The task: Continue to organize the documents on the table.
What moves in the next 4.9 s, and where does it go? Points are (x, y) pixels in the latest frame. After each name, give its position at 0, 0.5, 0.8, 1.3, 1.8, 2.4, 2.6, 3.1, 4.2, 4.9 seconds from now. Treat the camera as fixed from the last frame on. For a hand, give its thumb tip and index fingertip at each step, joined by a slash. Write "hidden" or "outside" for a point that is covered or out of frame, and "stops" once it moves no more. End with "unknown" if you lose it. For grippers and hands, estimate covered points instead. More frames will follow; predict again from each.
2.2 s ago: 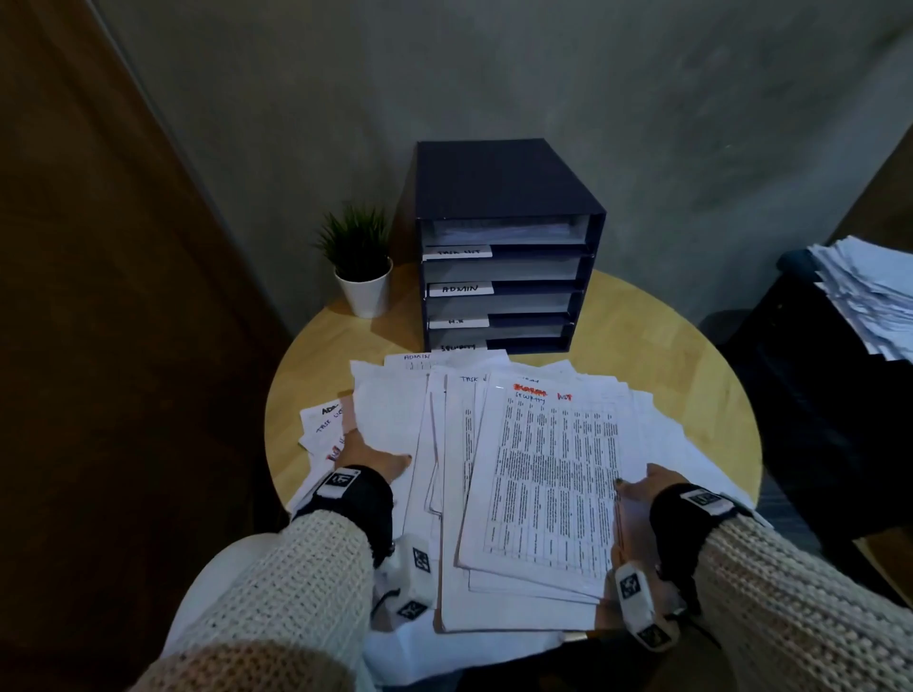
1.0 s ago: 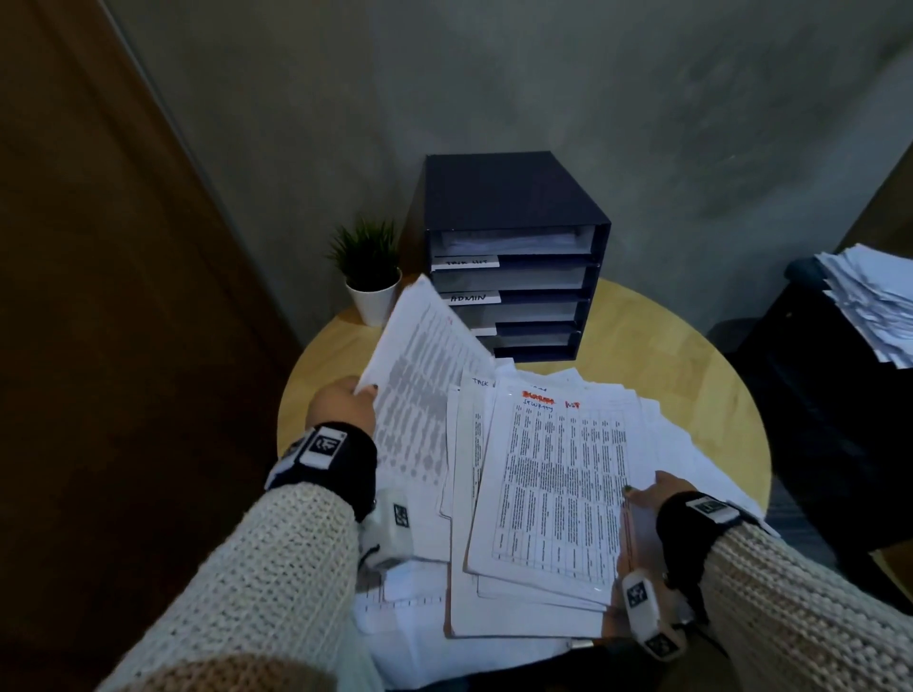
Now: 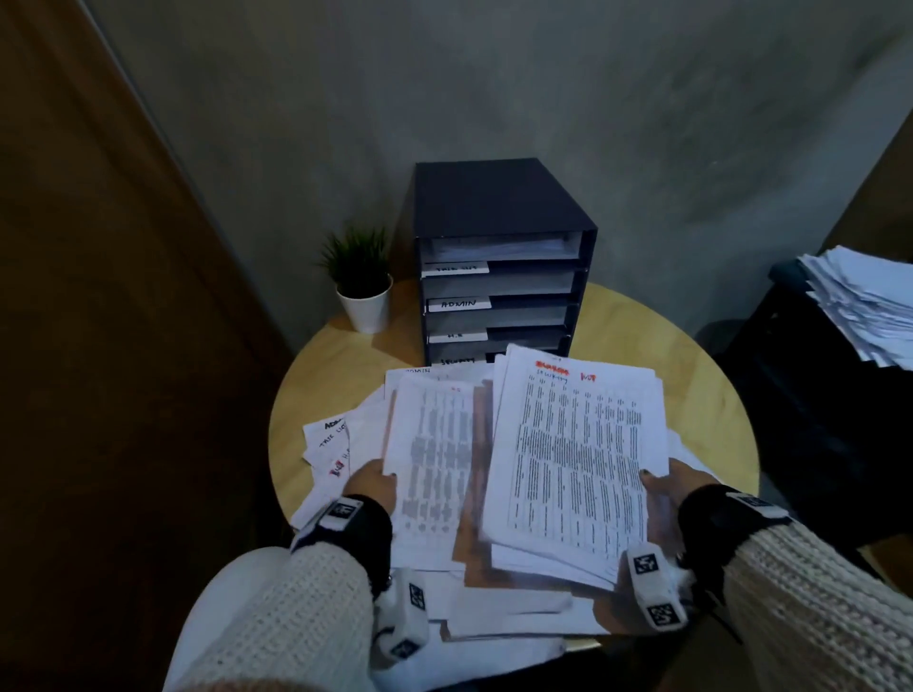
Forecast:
stack of printed papers with red heading: (575, 464) (552, 495) (549, 496) (552, 495) (552, 497) (557, 481) (558, 468) (571, 516) (536, 467) (542, 500)
printed table sheets: (432, 468) (452, 480) stops
printed sheet marked Security and HR: hidden (392, 451) (390, 460) (402, 443) (402, 437) (376, 325) (469, 399) (495, 464) (509, 450) (539, 493)
left hand: (389, 472)/(381, 465) (385, 482)/(365, 471) (369, 476)/(343, 471) (375, 425)/(362, 420) (405, 454)/(398, 453) (371, 306)/(371, 297) (469, 316)/(468, 330) (519, 414)/(494, 370) (440, 442)/(435, 436) (411, 474)/(391, 458)
right hand: (639, 475)/(660, 468) (621, 473)/(652, 461) (620, 475)/(651, 463) (622, 475)/(652, 465) (625, 475)/(653, 467) (631, 472)/(648, 455) (627, 465)/(634, 452) (621, 482)/(634, 467) (615, 460)/(612, 445) (608, 476)/(623, 462)

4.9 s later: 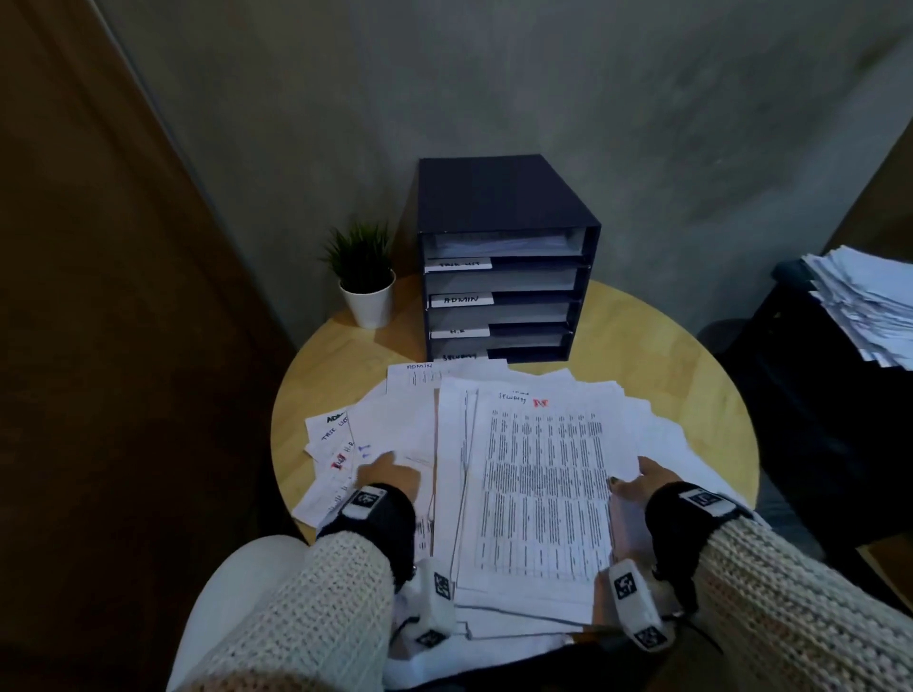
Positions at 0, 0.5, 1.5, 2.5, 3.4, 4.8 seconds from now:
stack of printed papers with red heading: (542, 495) (541, 497) (541, 500) (594, 485) (580, 464) (548, 500)
printed sheet marked Security and HR: (539, 488) (538, 490) (540, 493) hidden (580, 455) (545, 493)
printed sheet with bold black Admin heading: (397, 435) (395, 448) (408, 428) (507, 462) (402, 448) (456, 459)
left hand: (413, 468)/(393, 452) (397, 473)/(360, 476) (404, 436)/(387, 445) (541, 381)/(534, 394) (329, 451)/(323, 432) (419, 453)/(405, 437)
right hand: (608, 472)/(623, 459) (608, 483)/(632, 468) (606, 483)/(632, 467) (604, 469)/(602, 438) (649, 479)/(647, 465) (614, 489)/(634, 472)

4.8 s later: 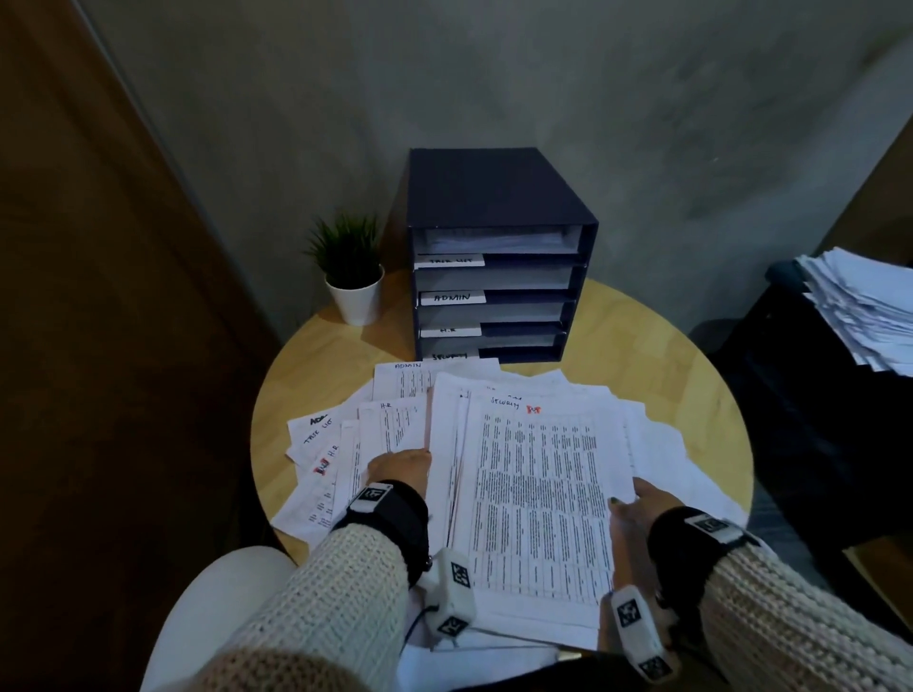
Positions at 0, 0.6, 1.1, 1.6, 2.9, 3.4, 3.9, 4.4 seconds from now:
stack of printed papers with red heading: (539, 507) (539, 505) (539, 510) (538, 509) (538, 515) (538, 501) (551, 527) (555, 562)
printed sheet marked Security and HR: (536, 499) (536, 498) (539, 504) (538, 504) (538, 508) (537, 497) (551, 527) (555, 562)
printed sheet marked Admin and Task List: hidden hidden (411, 391) (376, 416) (372, 397) (369, 300) (481, 401) (478, 453)
left hand: (407, 458)/(392, 441) (428, 448)/(435, 436) (369, 382)/(386, 359) (348, 483)/(356, 492) (390, 417)/(359, 444) (372, 322)/(355, 323) (572, 446)/(550, 439) (433, 375)/(399, 342)
right hand: (608, 496)/(628, 478) (611, 496)/(626, 479) (620, 489)/(646, 472) (619, 487)/(647, 471) (614, 501)/(639, 477) (616, 476)/(639, 454) (598, 476)/(600, 451) (590, 472)/(596, 443)

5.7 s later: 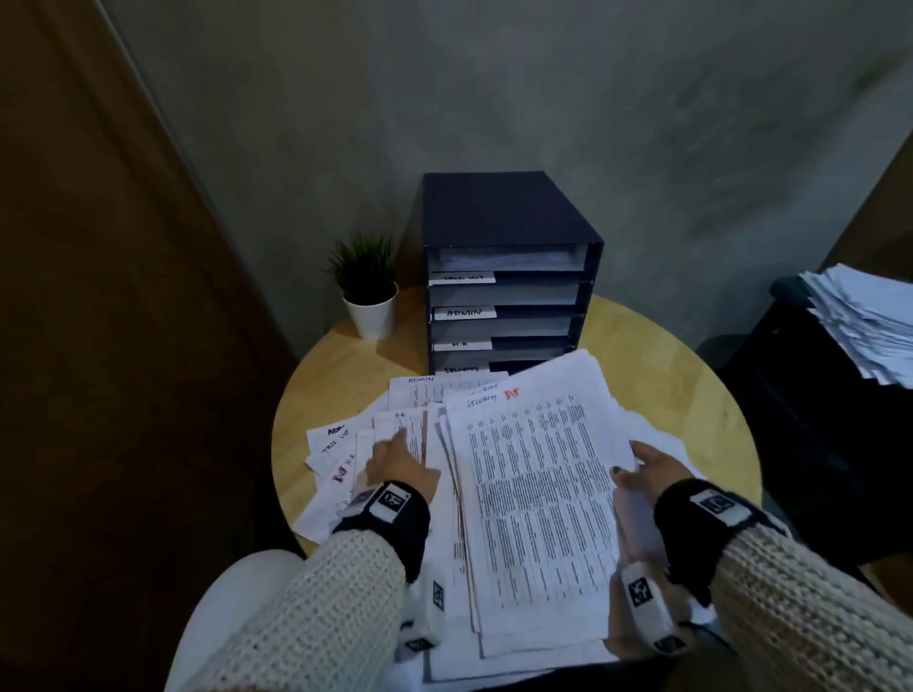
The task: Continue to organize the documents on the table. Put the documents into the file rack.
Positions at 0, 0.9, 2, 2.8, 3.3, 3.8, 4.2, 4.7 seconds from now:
stack of printed papers with red heading: (536, 489) (507, 417) (497, 439) (512, 413) (520, 419) (495, 389) (503, 367) (505, 357)
printed sheet marked Security and HR: (536, 489) (507, 417) (497, 439) (512, 413) (520, 419) (495, 390) (503, 364) hidden
left hand: (432, 467)/(401, 428) (406, 400)/(401, 388) (408, 438)/(404, 418) (420, 407)/(397, 391) (456, 425)/(466, 444) (435, 407)/(443, 401) (451, 377)/(447, 372) (466, 375)/(447, 365)
right hand: (612, 473)/(613, 449) (604, 377)/(611, 356) (581, 398)/(603, 338) (602, 424)/(599, 418) (589, 455)/(594, 460) (546, 409)/(547, 417) (550, 378)/(556, 371) (526, 375)/(527, 364)

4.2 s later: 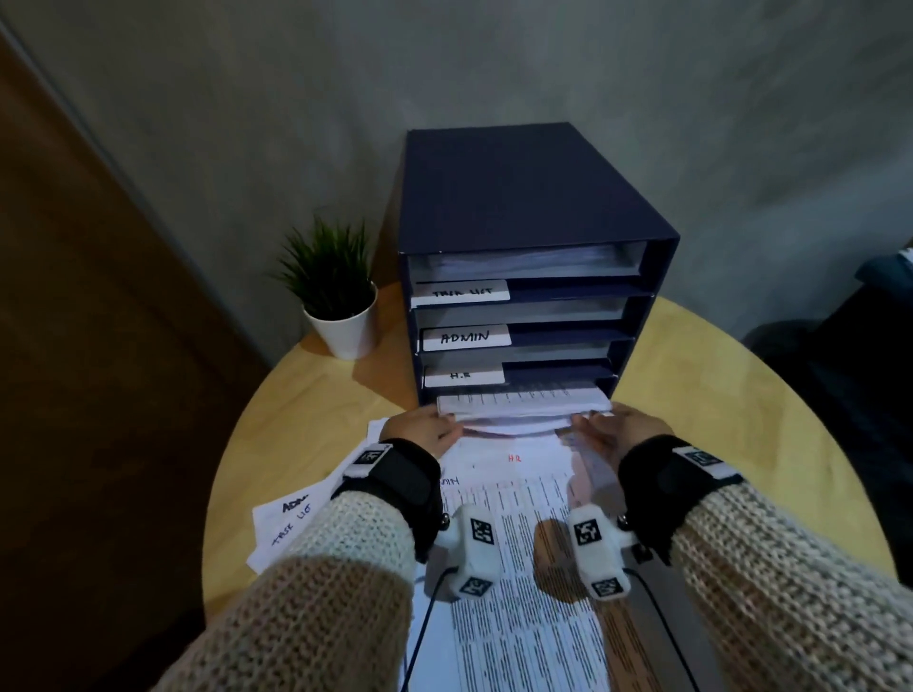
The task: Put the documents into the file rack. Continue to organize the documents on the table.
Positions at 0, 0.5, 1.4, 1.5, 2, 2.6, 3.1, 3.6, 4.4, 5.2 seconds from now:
stack of printed papers with red heading: (521, 408) (523, 389) stops
printed sheet with bold black Admin heading: hidden hidden hidden hidden hidden hidden (467, 539) (469, 525) (484, 507) (456, 517)
printed sheet marked Admin and Task List: (514, 585) (514, 585) (514, 585) (514, 585) (524, 545) (553, 550) (560, 561) (557, 556) (551, 554) (536, 547)
left hand: (449, 427)/(444, 413) (470, 417)/(444, 397) (463, 459)/(462, 432) (450, 485)/(449, 454) (441, 636)/(410, 575) (471, 640)/(444, 664) (488, 664)/(475, 583) (483, 623)/(475, 604) (461, 626)/(462, 580) (446, 621)/(431, 582)
right hand: (587, 425)/(593, 408) (551, 414)/(551, 393) (599, 451)/(588, 443) (603, 476)/(604, 465) (637, 601)/(671, 588) (646, 636)/(688, 619) (656, 636)/(699, 625) (668, 591)/(697, 574) (666, 600)/(694, 585) (653, 601)/(680, 637)

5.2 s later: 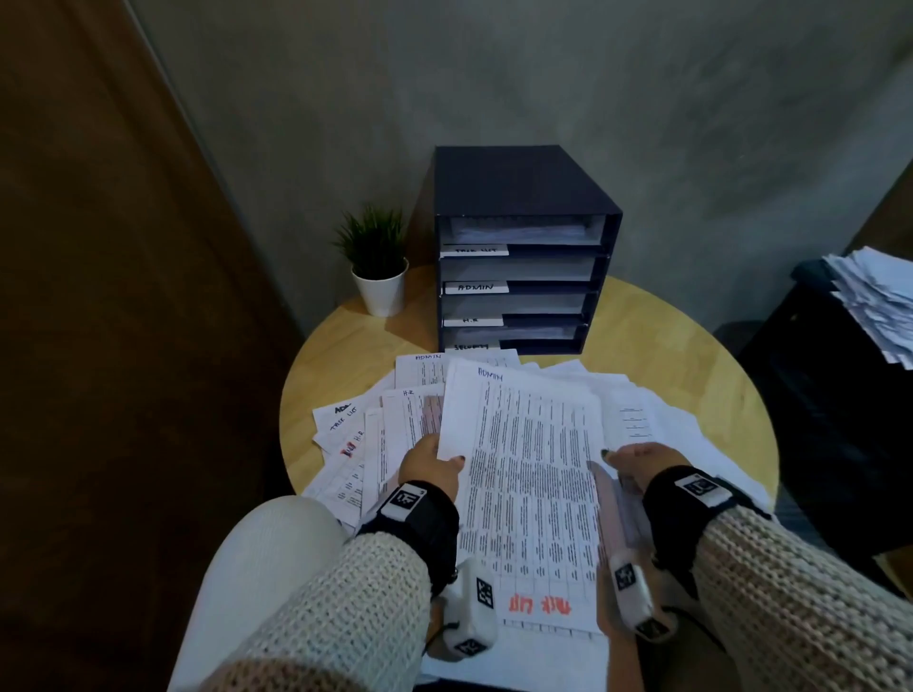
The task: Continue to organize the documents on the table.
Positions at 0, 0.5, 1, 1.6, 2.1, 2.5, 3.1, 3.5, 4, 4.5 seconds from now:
printed sheet marked Admin and Task List: (525, 485) (547, 471) (544, 491) (534, 491) (535, 486) (533, 486) (534, 486) (535, 487) (540, 482) (561, 455)
printed sheet headed Admin: (428, 370) (428, 370) (428, 370) (428, 370) (428, 370) (419, 359) (436, 354) (438, 340) (407, 286) (467, 337)
left hand: (458, 454)/(447, 438) (449, 429)/(452, 427) (458, 450)/(466, 438) (432, 428)/(431, 429) (418, 432)/(364, 435) (410, 405)/(440, 437) (427, 432)/(418, 422) (402, 422)/(399, 416) (321, 308)/(336, 308) (362, 267)/(372, 265)
right hand: (600, 453)/(615, 470) (586, 465)/(615, 461) (591, 470)/(616, 453) (586, 472)/(613, 459) (589, 473)/(617, 458) (588, 475)/(615, 462) (588, 480)/(608, 467) (588, 479)/(609, 463) (604, 469)/(618, 452) (625, 442)/(637, 430)

